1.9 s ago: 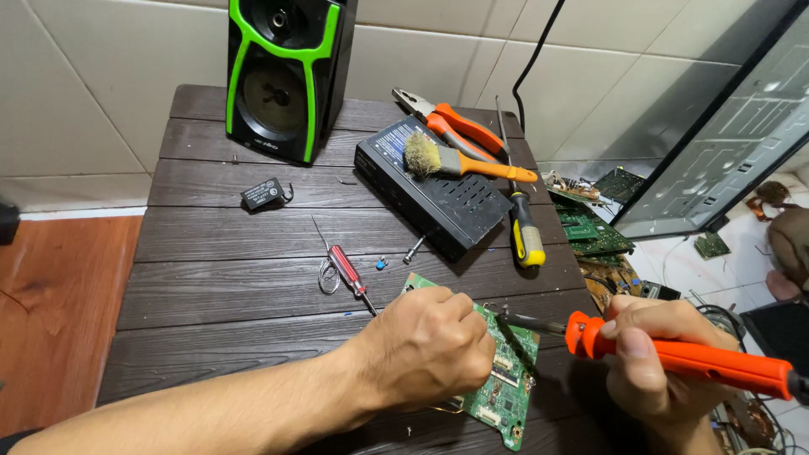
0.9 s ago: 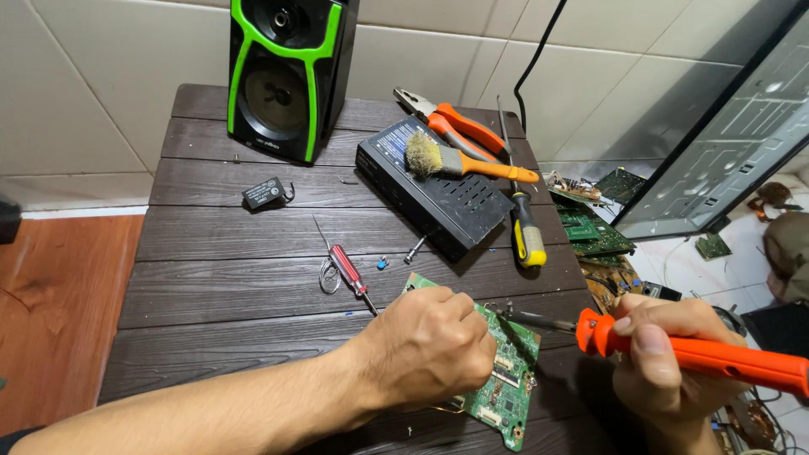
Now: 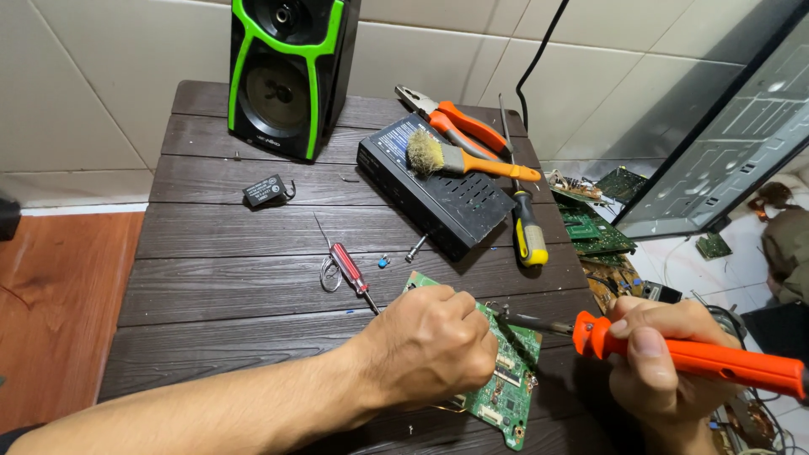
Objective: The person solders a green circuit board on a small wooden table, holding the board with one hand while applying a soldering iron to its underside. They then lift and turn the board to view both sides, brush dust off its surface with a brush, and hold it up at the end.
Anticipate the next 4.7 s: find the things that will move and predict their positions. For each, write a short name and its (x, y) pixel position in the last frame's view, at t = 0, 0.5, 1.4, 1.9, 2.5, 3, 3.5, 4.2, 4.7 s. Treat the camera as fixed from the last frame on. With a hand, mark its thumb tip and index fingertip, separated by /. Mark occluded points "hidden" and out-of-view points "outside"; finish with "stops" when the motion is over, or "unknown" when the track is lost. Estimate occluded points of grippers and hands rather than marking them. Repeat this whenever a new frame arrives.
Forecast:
orange soldering iron: (656, 349) (656, 349) (668, 350) (675, 355) (674, 355) (676, 358) (676, 359) (673, 361) (666, 361)
right hand: (647, 333)/(635, 336) (647, 332)/(636, 338) (666, 333)/(656, 333) (678, 343)/(668, 338) (676, 342)/(668, 338) (676, 347)/(662, 337) (673, 347)/(661, 339) (671, 353)/(660, 342) (662, 355)/(646, 344)

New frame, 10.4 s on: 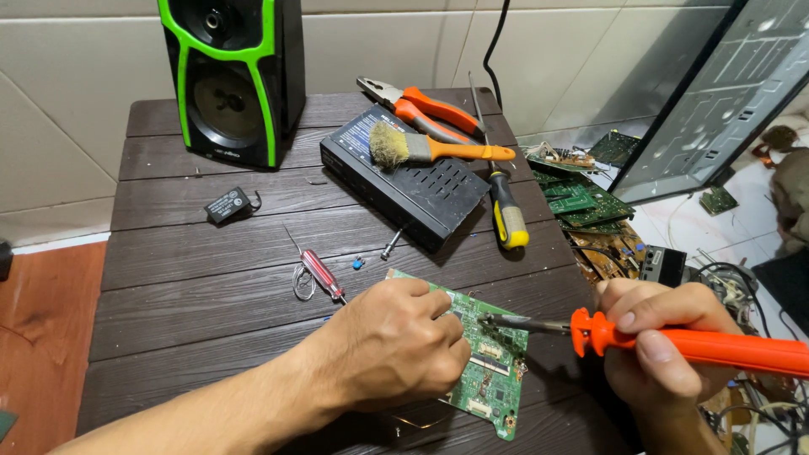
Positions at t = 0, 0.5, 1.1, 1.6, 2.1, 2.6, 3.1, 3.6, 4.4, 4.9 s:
orange soldering iron: (650, 340) (638, 337) (640, 334) (641, 335) (638, 332) (637, 331) (657, 322) (654, 328) (657, 328) (718, 317)
green circuit board: (470, 349) (470, 346) (470, 346) (470, 346) (470, 346) (471, 346) (472, 346) (472, 346) (474, 343) (484, 366)
left hand: (452, 341)/(423, 350) (456, 344)/(431, 347) (457, 344)/(425, 349) (457, 343)/(427, 348) (457, 340)/(427, 348) (456, 340)/(428, 348) (457, 341)/(423, 351) (457, 345)/(425, 350) (456, 337)/(431, 344) (462, 369)/(460, 353)
right hand: (647, 342)/(642, 327) (631, 338)/(629, 330) (640, 337)/(636, 325) (642, 332)/(634, 321) (639, 335)/(633, 323) (639, 327)/(631, 317) (674, 326)/(670, 308) (666, 332)/(660, 311) (668, 332)/(666, 313) (729, 316)/(725, 290)

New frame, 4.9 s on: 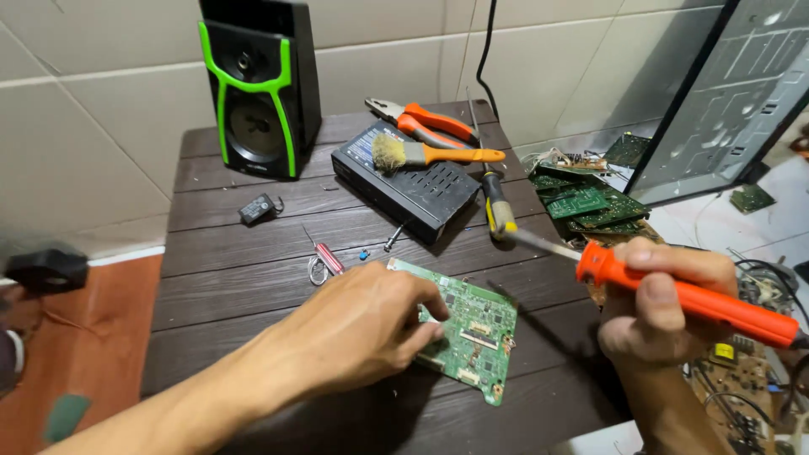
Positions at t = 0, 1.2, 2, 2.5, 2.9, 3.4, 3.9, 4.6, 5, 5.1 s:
orange soldering iron: (650, 282) outside (590, 357) (624, 370) (657, 398) hidden hidden hidden hidden hidden
green circuit board: (453, 329) (454, 341) (419, 330) (427, 352) (468, 328) (364, 158) (338, 117) (361, 117) (367, 139) (361, 138)
left hand: (432, 329)/(434, 320) (390, 353)/(422, 324) (379, 355)/(415, 270) (391, 379)/(397, 329) (430, 359)/(425, 319) (372, 208)/(336, 182) (363, 157)/(324, 152) (377, 157)/(341, 139) (363, 146)/(354, 159) (366, 148)/(357, 158)
right hand: (658, 280)/(660, 259) outside (599, 357)/(575, 368) (650, 375)/(636, 368) (601, 395)/(618, 350) (415, 246)/(447, 247) (370, 139)/(374, 141) (408, 123)/(412, 127) (400, 131)/(410, 151) (397, 134)/(406, 154)

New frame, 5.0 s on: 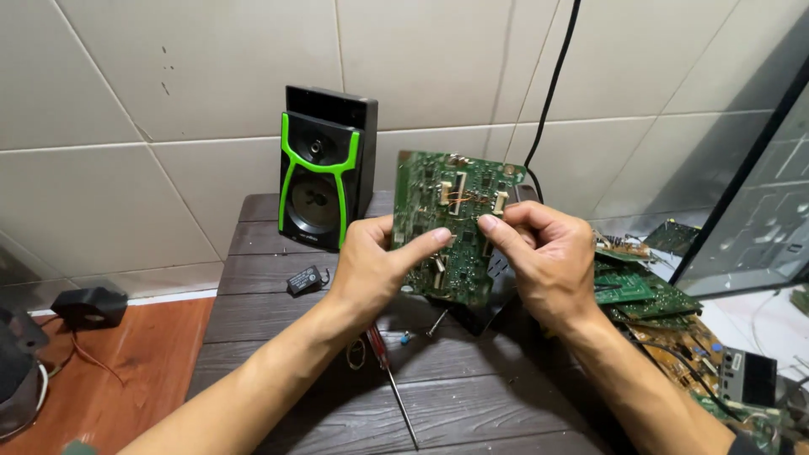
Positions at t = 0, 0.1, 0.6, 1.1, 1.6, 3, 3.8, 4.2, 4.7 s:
green circuit board: (451, 227) (447, 227) (442, 233) (440, 232) (441, 227) (434, 396) (424, 315) (428, 258) (424, 240)
left hand: (451, 236)/(437, 244) (453, 238)/(441, 243) (452, 242)/(440, 245) (451, 239)/(435, 238) (454, 242)/(437, 239) (427, 418)/(437, 385) (447, 322)/(432, 295) (445, 268)/(426, 254) (436, 249)/(419, 237)
right hand: (481, 223)/(489, 240) (479, 226)/(486, 244) (480, 228)/(484, 239) (494, 226)/(487, 235) (501, 232)/(497, 236) (461, 323)/(465, 318) (451, 274)/(440, 273) (458, 254)/(445, 245) (471, 238)/(468, 238)

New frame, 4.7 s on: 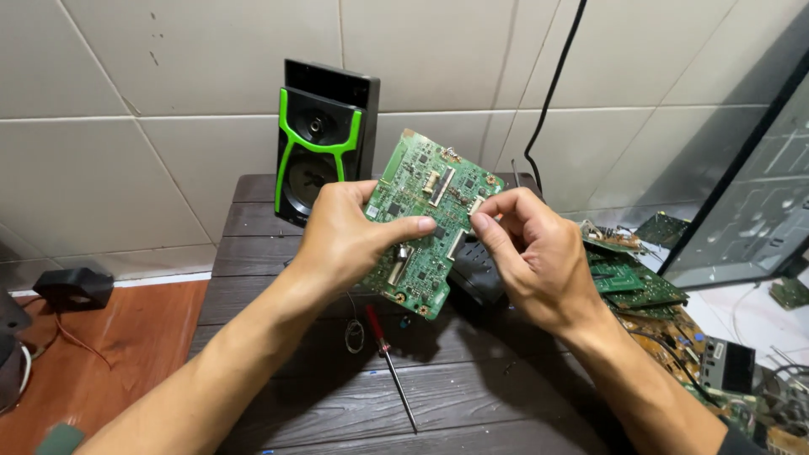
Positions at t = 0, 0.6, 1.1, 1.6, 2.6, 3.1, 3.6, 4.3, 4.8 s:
green circuit board: (426, 221) (422, 217) (424, 216) (452, 244) (461, 285) (472, 325) (468, 232) (442, 208) (431, 208)
left hand: (439, 230)/(421, 218) (429, 221)/(411, 208) (430, 217)/(415, 209) (450, 252)/(443, 239) (454, 297)/(458, 280) (464, 355)/(463, 333) (444, 200)/(456, 246) (441, 219)/(435, 217) (439, 211)/(428, 216)
right hand: (474, 219)/(471, 220) (484, 216)/(480, 220) (490, 217)/(484, 214) (477, 231)/(484, 231) (481, 270)/(485, 221) (462, 329)/(454, 253) (471, 220)/(504, 212) (486, 212)/(510, 181) (497, 210)/(499, 215)

